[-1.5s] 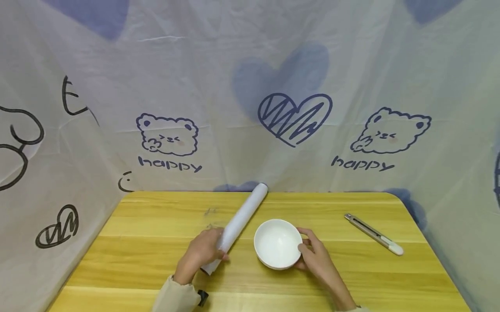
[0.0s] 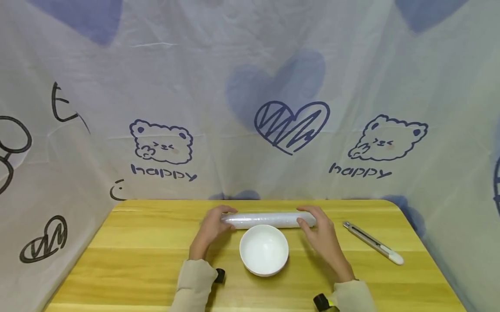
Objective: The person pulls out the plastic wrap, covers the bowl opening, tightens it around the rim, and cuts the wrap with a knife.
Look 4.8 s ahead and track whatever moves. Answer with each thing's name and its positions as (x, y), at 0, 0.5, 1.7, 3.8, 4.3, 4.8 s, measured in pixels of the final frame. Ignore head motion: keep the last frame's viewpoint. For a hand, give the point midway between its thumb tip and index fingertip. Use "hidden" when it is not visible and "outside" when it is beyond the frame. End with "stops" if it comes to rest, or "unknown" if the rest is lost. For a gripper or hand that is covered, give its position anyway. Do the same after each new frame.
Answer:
right hand: (293, 212) (292, 215) (298, 213) (306, 197) (307, 194) (308, 187)

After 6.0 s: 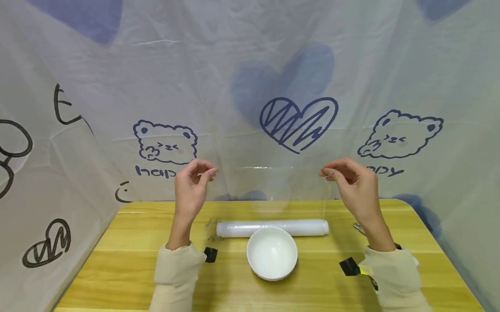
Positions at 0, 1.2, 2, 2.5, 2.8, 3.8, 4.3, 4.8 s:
roll of plastic wrap: (273, 224) (274, 235) (273, 230) (273, 227) (273, 226) (273, 221) stops
white bowl: (272, 254) (272, 254) (272, 254) (272, 254) (272, 254) (271, 251) (269, 247) (267, 244)
left hand: (215, 170) (209, 260) (225, 302) (227, 281) (232, 265) (244, 241) (247, 236) (245, 235)
right hand: (321, 169) (333, 268) (320, 311) (312, 296) (309, 273) (291, 247) (287, 246) (284, 243)

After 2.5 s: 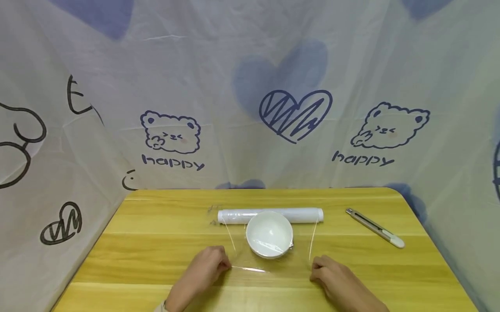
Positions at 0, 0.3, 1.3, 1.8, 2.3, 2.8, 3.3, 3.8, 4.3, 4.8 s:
roll of plastic wrap: (270, 211) (271, 210) (271, 206) (271, 206) (271, 206) (271, 206) (268, 203) (272, 206) (277, 217) (279, 223)
white bowl: (270, 235) (270, 235) (269, 233) (267, 230) (265, 228) (265, 226) (265, 225) (264, 223) (253, 222) (254, 223)
left hand: (228, 261) (233, 248) (244, 226) (246, 221) (245, 220) (240, 218) (256, 227) (252, 224) (236, 220) (242, 220)
right hand: (305, 273) (303, 254) (287, 231) (283, 230) (281, 228) (289, 222) (304, 201) (301, 209) (289, 232) (287, 231)

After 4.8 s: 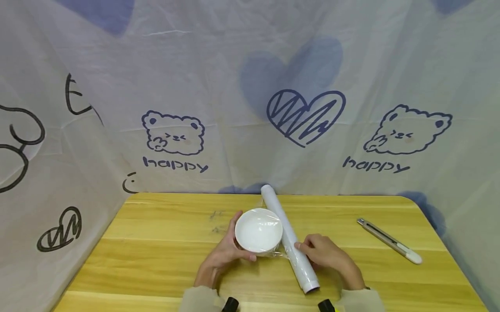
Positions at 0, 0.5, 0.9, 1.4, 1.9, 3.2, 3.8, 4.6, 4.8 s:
roll of plastic wrap: (287, 233) (287, 232) (287, 233) (291, 229) (295, 227) (303, 226) (304, 232) (308, 235) (308, 236)
right hand: (294, 241) (287, 229) (284, 229) (288, 226) (292, 221) (299, 219) (299, 223) (305, 226) (304, 227)

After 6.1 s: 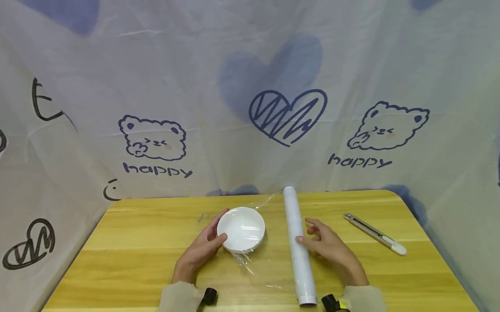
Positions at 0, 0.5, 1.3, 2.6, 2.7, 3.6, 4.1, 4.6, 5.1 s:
utility knife: (375, 234) (372, 231) hidden (350, 223) (350, 223) (311, 216) (293, 204) (288, 201) (287, 198)
left hand: (227, 218) (223, 214) (223, 214) (223, 214) (223, 214) (234, 203) (272, 188) (271, 193) (277, 197)
right hand: (299, 222) (367, 218) unknown

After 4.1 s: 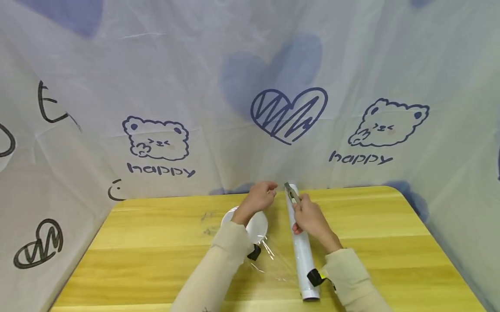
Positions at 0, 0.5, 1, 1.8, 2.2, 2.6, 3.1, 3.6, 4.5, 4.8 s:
utility knife: (295, 201) (290, 199) (289, 196) (285, 190) (286, 192) (287, 196) (288, 202) (288, 209) (289, 220) (290, 225)
left hand: (273, 186) (273, 191) (279, 195) stops
right hand: (290, 199) (287, 199) (288, 194) (284, 196) (285, 199) (287, 203) (287, 209) (288, 218) (290, 229) (291, 233)

